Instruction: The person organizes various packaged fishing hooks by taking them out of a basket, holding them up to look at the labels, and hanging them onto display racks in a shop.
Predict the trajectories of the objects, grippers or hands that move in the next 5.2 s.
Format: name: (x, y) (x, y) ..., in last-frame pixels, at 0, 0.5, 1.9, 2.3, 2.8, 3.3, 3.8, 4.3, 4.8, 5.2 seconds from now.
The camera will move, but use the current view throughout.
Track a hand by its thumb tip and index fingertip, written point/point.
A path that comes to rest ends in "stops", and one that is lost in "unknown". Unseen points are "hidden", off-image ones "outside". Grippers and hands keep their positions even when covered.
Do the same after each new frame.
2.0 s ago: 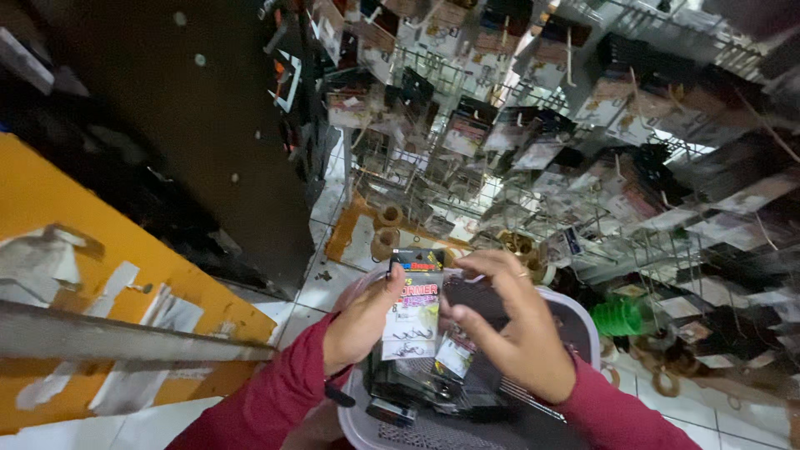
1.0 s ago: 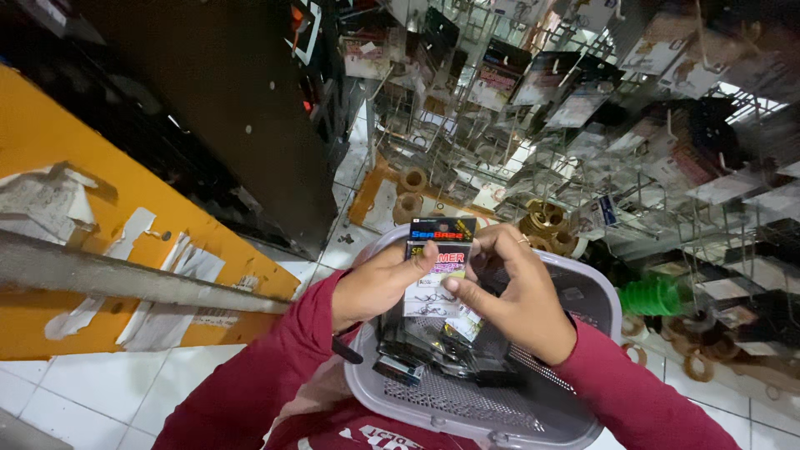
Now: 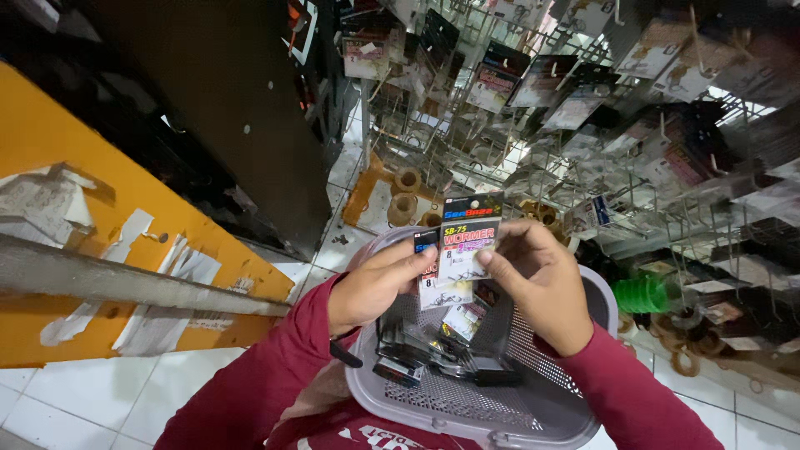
SB-75 fishing hook packet: (470, 238) (483, 231) (483, 252) (505, 241) outside outside outside (666, 52) stops
SB-75 fishing hook packet: (438, 278) (439, 272) (425, 277) (428, 269) (428, 259) (429, 259) (430, 258) (437, 260) stops
left hand: (445, 255)/(466, 263) (444, 263)/(460, 263) (447, 292)/(457, 258) (439, 284)/(446, 241) (434, 271)/(445, 234) (435, 273)/(446, 233) (435, 272)/(445, 232) (432, 252)/(464, 252) (428, 241)/(445, 256) (432, 254)/(454, 253)
right hand: (483, 258)/(490, 239) (493, 255)/(503, 232) (496, 273)/(512, 213) (520, 260)/(516, 227) outside outside outside (735, 177)/(793, 131) (504, 283)/(509, 231) (467, 286)/(477, 234)

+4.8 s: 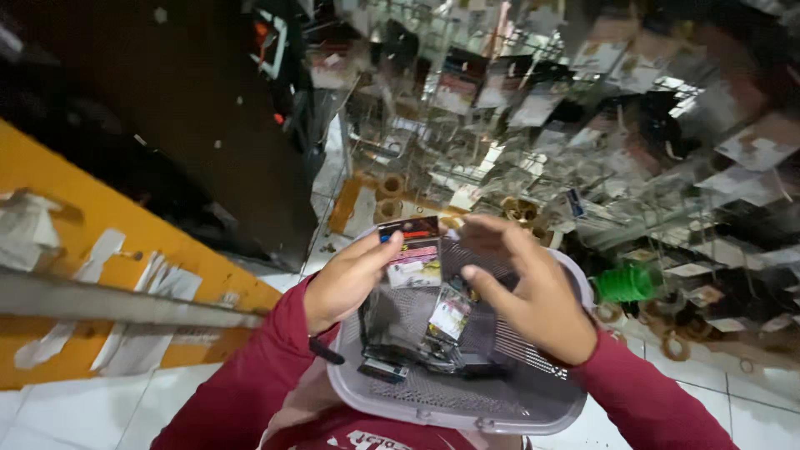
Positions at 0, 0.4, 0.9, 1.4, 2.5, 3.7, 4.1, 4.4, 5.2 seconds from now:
SB-75 fishing hook packet: (608, 48) (608, 48) (608, 48) (608, 48) (744, 51) (762, 87) (747, 86) (772, 108) (658, 180)
SB-75 fishing hook packet: (411, 252) (410, 257) (421, 263) (413, 270) (396, 264) (397, 270) stops
left hand: (399, 241)/(418, 254) (400, 253)/(422, 251) (401, 262)/(422, 236) (421, 275)/(442, 265) (405, 258)/(435, 249) stops
right hand: (468, 275)/(470, 226) (437, 282)/(444, 231) (443, 282)/(447, 242) (442, 290)/(442, 243) (676, 64)/(681, 58) (704, 118)/(721, 115) (719, 124)/(734, 121) (731, 146)/(747, 141) (658, 200)/(656, 200)

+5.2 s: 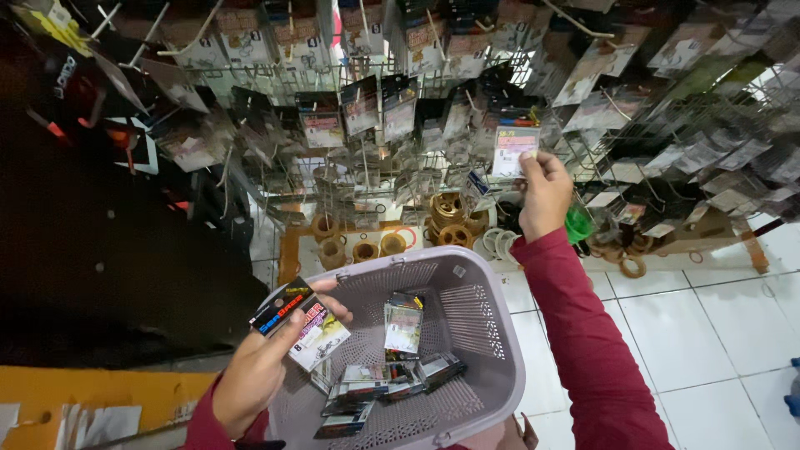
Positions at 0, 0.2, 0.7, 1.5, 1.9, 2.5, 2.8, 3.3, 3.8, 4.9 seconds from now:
SB-75 fishing hook packet: (515, 145) (507, 150) (491, 122) (501, 133) (501, 133) hidden hidden hidden hidden hidden
SB-75 fishing hook packet: (301, 325) (302, 323) (301, 324) (310, 316) (326, 299) (335, 290) (347, 269) (342, 265) (376, 239) (497, 129)
left hand: (302, 317)/(333, 291) (302, 314)/(332, 290) (300, 317)/(330, 292) (275, 282)/(329, 270) (304, 262)/(352, 265) (356, 315)/(367, 278) (345, 305)/(365, 272) (341, 305)/(361, 282) (341, 318)/(358, 276) (336, 310)/(356, 277)
right hand: (527, 160)/(526, 160) (518, 165)/(518, 167) (493, 141)/(499, 141) (319, 304)/(308, 255) (341, 285)/(335, 240) (355, 281)/(362, 273) (378, 252)/(384, 242) (374, 257)/(368, 241) (399, 233)/(404, 223) (519, 164)/(516, 135)

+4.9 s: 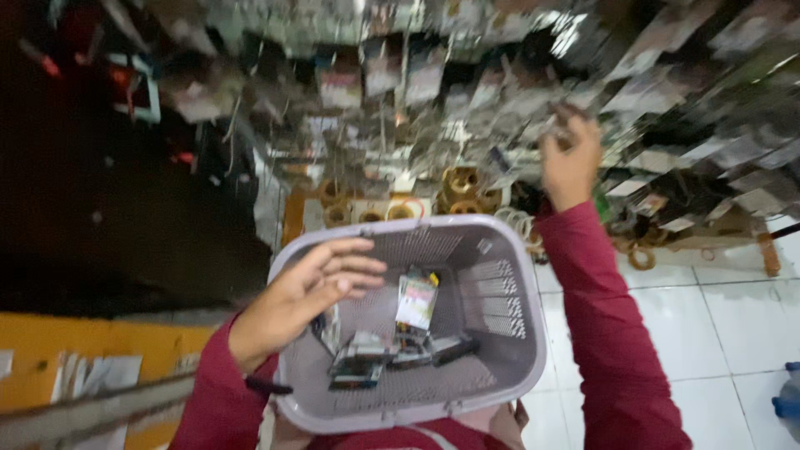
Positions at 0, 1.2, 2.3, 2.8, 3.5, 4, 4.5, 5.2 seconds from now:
SB-75 fishing hook packet: (416, 300) (402, 309) (369, 323) (375, 294) (410, 222) (411, 218) (402, 235) (545, 134)
SB-75 fishing hook packet: hidden hidden hidden (343, 297) (337, 267) (313, 315) (342, 298) (309, 275)
left hand: (345, 288)/(368, 252) (346, 322)/(365, 282) (346, 331)/(357, 273) (354, 318)/(368, 300) (327, 295)/(339, 255) (343, 338)/(316, 253) (340, 314)/(347, 298) (315, 295)/(328, 262)
right hand: (551, 142)/(552, 109) (410, 320)/(403, 310) (370, 321)/(365, 300) (388, 296)/(381, 251) (435, 241)/(435, 210) (436, 242)/(434, 198) (431, 244)/(429, 205) (553, 170)/(562, 144)

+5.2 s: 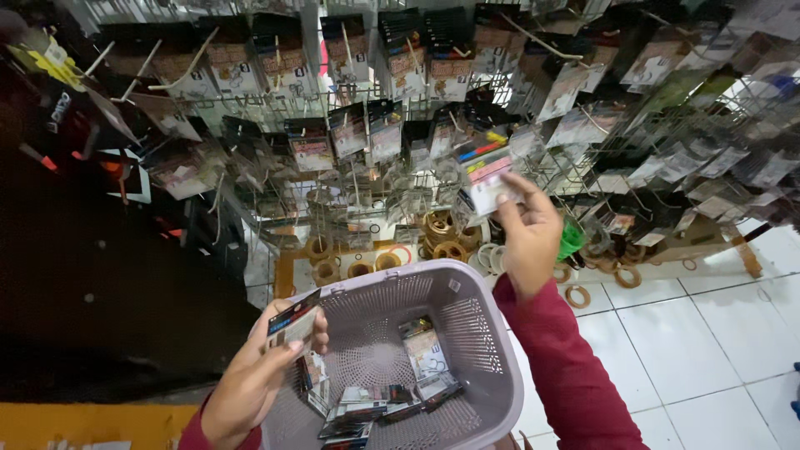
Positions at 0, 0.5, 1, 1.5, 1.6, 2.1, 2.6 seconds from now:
SB-75 fishing hook packet: (489, 174) (501, 168) (485, 160) (452, 166) hidden hidden hidden
SB-75 fishing hook packet: (294, 325) (294, 336) (301, 340) (325, 329) (328, 325) (332, 298) (346, 290)
left hand: (301, 343)/(311, 311) (305, 357)/(295, 340) (308, 383)/(298, 338) (313, 348)/(322, 308) (308, 351)/(318, 294) (310, 361)/(312, 299) (304, 361)/(314, 317)
right hand: (502, 202)/(505, 180) (508, 199)/(517, 175) (489, 198)/(497, 167) (412, 276)/(397, 246) (380, 300)/(365, 260) (362, 295)/(347, 260) (374, 288)/(363, 260)

